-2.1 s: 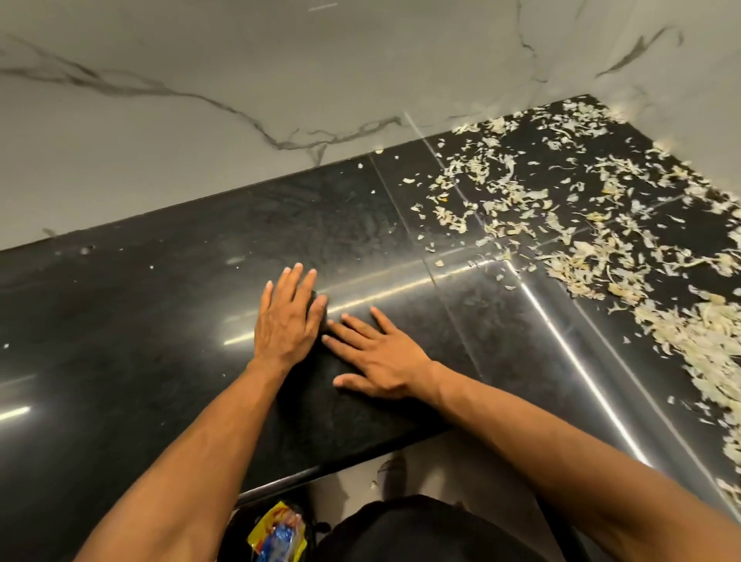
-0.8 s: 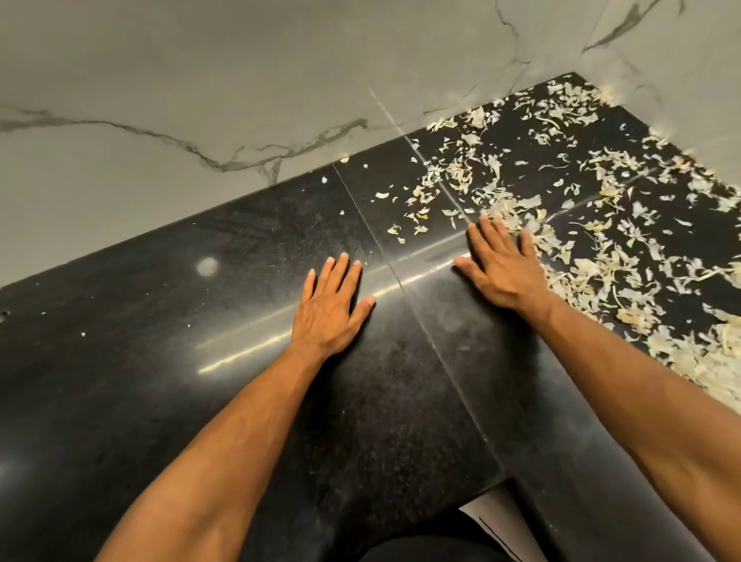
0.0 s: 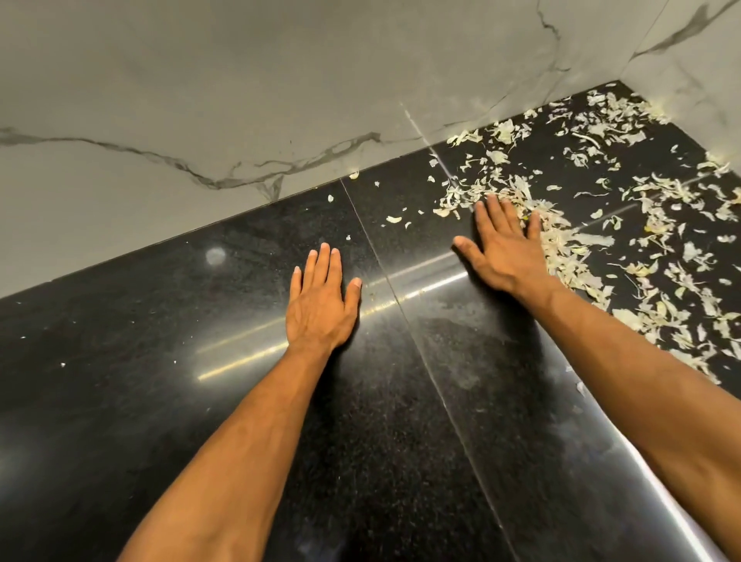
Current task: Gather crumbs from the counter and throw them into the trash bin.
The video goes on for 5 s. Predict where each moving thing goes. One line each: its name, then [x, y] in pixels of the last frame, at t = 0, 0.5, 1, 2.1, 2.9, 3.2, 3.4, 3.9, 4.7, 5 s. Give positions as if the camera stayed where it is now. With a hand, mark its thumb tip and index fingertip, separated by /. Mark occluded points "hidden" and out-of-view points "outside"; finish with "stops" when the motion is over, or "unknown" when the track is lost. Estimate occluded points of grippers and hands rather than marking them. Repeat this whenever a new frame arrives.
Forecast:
pale garlic peel scraps: [585, 232] [560, 223] [528, 209] [558, 194] [626, 202] [666, 234] [689, 265] outside outside outside
left hand: [353, 278]/[330, 246] [327, 268]/[303, 242] [329, 267]/[305, 240] [349, 253]/[335, 223] [421, 215]/[409, 183] [425, 226]/[412, 195] [437, 245]/[423, 211] [454, 262]/[441, 225] [489, 290]/[474, 251] [489, 287]/[479, 249]
right hand: [457, 235]/[478, 200] [364, 247]/[367, 210] [334, 226]/[325, 196] [383, 187]/[399, 157] [460, 171]/[481, 144] [483, 211]/[516, 183] [557, 228]/[600, 204] [495, 326]/[514, 282] [569, 397]/[586, 338] [673, 369]/[702, 321]

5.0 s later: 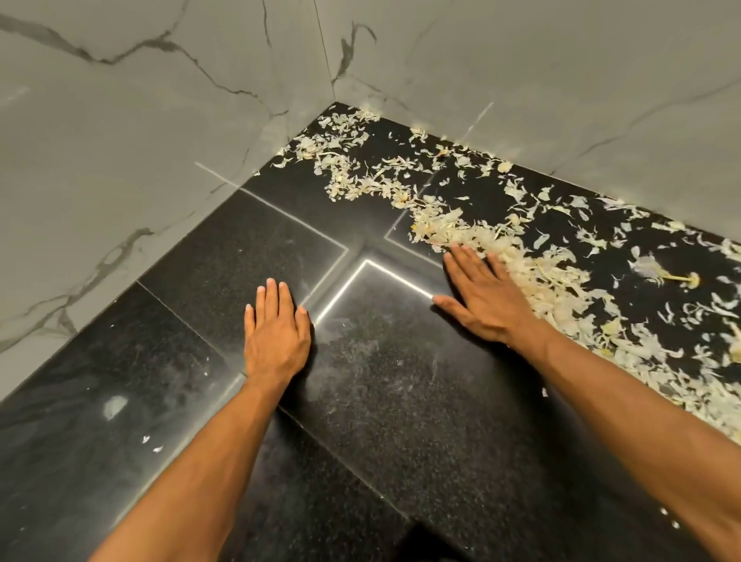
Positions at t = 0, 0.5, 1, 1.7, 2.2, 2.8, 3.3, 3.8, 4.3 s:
pale garlic peel scraps: [538, 272] [530, 254] [494, 225] [491, 223] [474, 211] [471, 210] [473, 208] [492, 220] [488, 219]
left hand: [297, 308]/[277, 281] [331, 262]/[312, 235] [329, 201]/[310, 177] [338, 175]/[322, 149] [326, 176]/[312, 152] [306, 177]/[267, 168] [325, 156]/[305, 135] [328, 142]/[308, 125] [341, 138]/[318, 122]
right hand: [436, 295]/[447, 250] [411, 271]/[420, 228] [397, 247]/[406, 205] [409, 222]/[433, 187] [393, 219]/[416, 177] stops

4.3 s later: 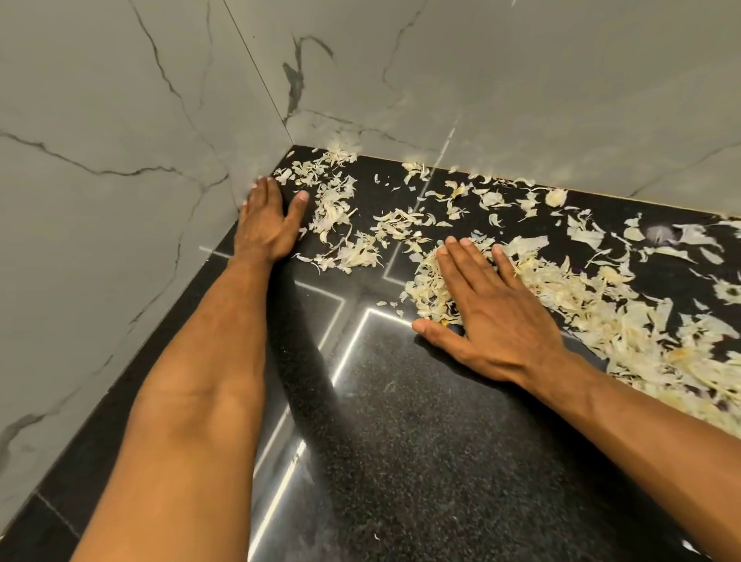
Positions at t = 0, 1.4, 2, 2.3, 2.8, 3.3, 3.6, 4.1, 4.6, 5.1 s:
pale garlic peel scraps: [556, 284] [561, 287] [563, 289] [573, 296] [559, 292] [614, 318] [595, 306] [605, 313] [606, 312] [616, 322]
left hand: [307, 195]/[272, 176] [329, 153]/[300, 143] [362, 174]/[343, 150] [410, 204]/[398, 165] [336, 211]/[316, 189] [406, 228]/[381, 195] [293, 241]/[255, 226] [396, 225]/[376, 192] [428, 189]/[408, 161] [443, 182]/[429, 158]
right hand: [418, 319]/[442, 241] [412, 319]/[439, 239] [416, 321]/[442, 238] [418, 321]/[444, 238] [420, 319]/[442, 239] [466, 289]/[471, 229] [454, 291]/[463, 231] [467, 285]/[473, 225] [469, 284]/[471, 224] [472, 282]/[477, 223]

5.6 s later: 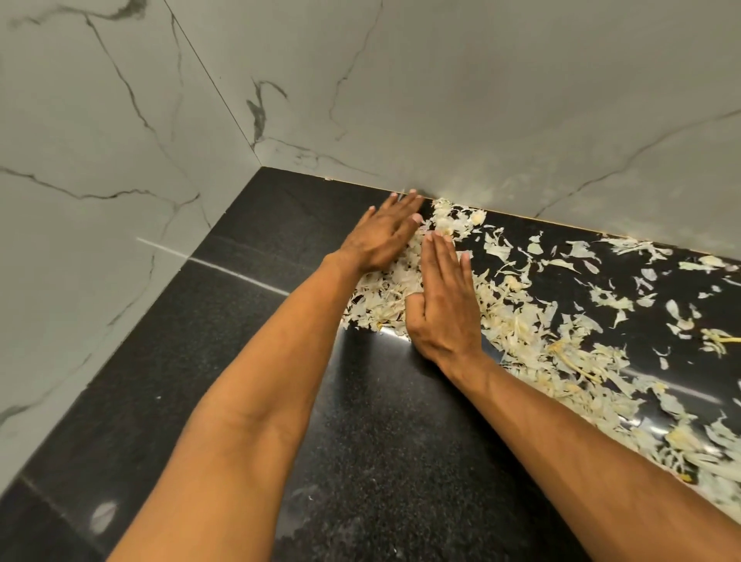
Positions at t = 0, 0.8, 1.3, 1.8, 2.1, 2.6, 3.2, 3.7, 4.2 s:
pale garlic peel scraps: [521, 330] [592, 391] [590, 396] [599, 399] [606, 410] [609, 413] [626, 426] [696, 444] [691, 446]
left hand: [416, 214]/[419, 194] [461, 288]/[451, 253] [410, 283]/[380, 247] [399, 249]/[381, 222] [463, 257]/[461, 226] [455, 224]/[436, 197] [432, 246]/[427, 220] [513, 317]/[500, 275] [468, 331]/[445, 301]
right hand: [415, 288]/[429, 235] [461, 339]/[478, 280] [453, 345]/[470, 285] [463, 342]/[488, 286] [461, 342]/[481, 283] [471, 340]/[499, 283] [472, 339]/[504, 286] [599, 351]/[628, 296] outside

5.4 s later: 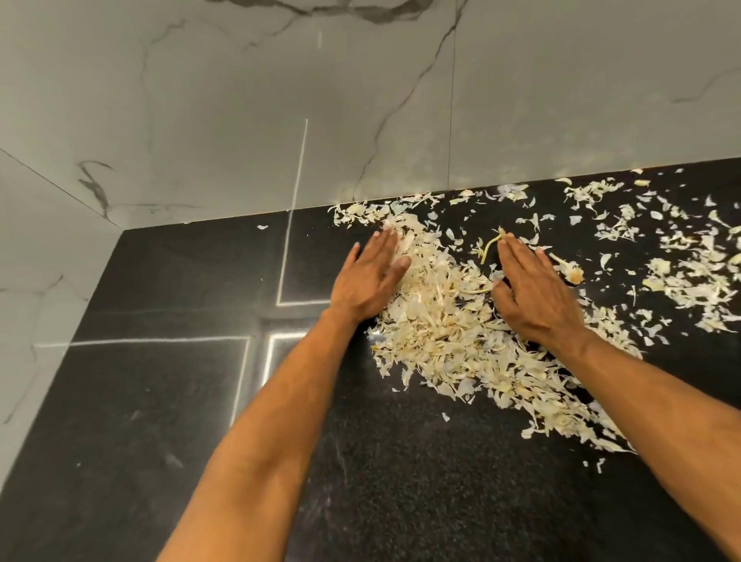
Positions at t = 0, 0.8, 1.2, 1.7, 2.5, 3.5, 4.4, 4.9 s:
pale garlic peel scraps: [463, 319] [461, 316] [474, 316] [475, 318] [488, 318] [510, 323] [558, 328] [552, 313]
left hand: [406, 257]/[392, 227] [344, 218]/[314, 204] [447, 223]/[430, 197] [421, 221]/[396, 201] [461, 213]/[424, 194] [484, 273]/[456, 242] [538, 350]/[471, 302] [527, 387]/[474, 333]
right hand: [498, 278]/[505, 241] [496, 280]/[504, 240] [502, 278]/[507, 240] [499, 280]/[504, 239] [499, 279]/[505, 239] [511, 274]/[512, 241] [603, 363]/[576, 296] [560, 392]/[544, 318]

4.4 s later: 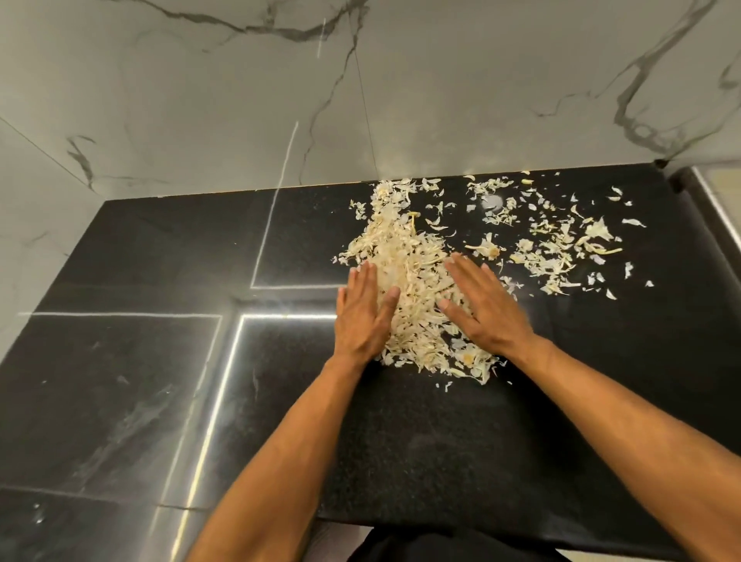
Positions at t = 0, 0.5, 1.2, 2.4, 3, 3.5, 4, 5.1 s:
pale garlic peel scraps: [423, 278] [424, 269] [425, 269] [428, 260] [436, 251] [446, 250] [456, 250] [449, 250]
left hand: [395, 288]/[369, 261] [395, 322]/[369, 286] [379, 318]/[358, 288] [319, 322]/[311, 303] [372, 310]/[352, 282] [433, 299]/[406, 261] [488, 303]/[460, 260] [476, 293]/[449, 256]
right hand: [442, 300]/[446, 259] [423, 329]/[421, 275] [434, 326]/[428, 279] [354, 373]/[339, 324] [411, 344]/[402, 294] [464, 342]/[453, 292] [582, 268]/[622, 242] [568, 213]/[597, 187]

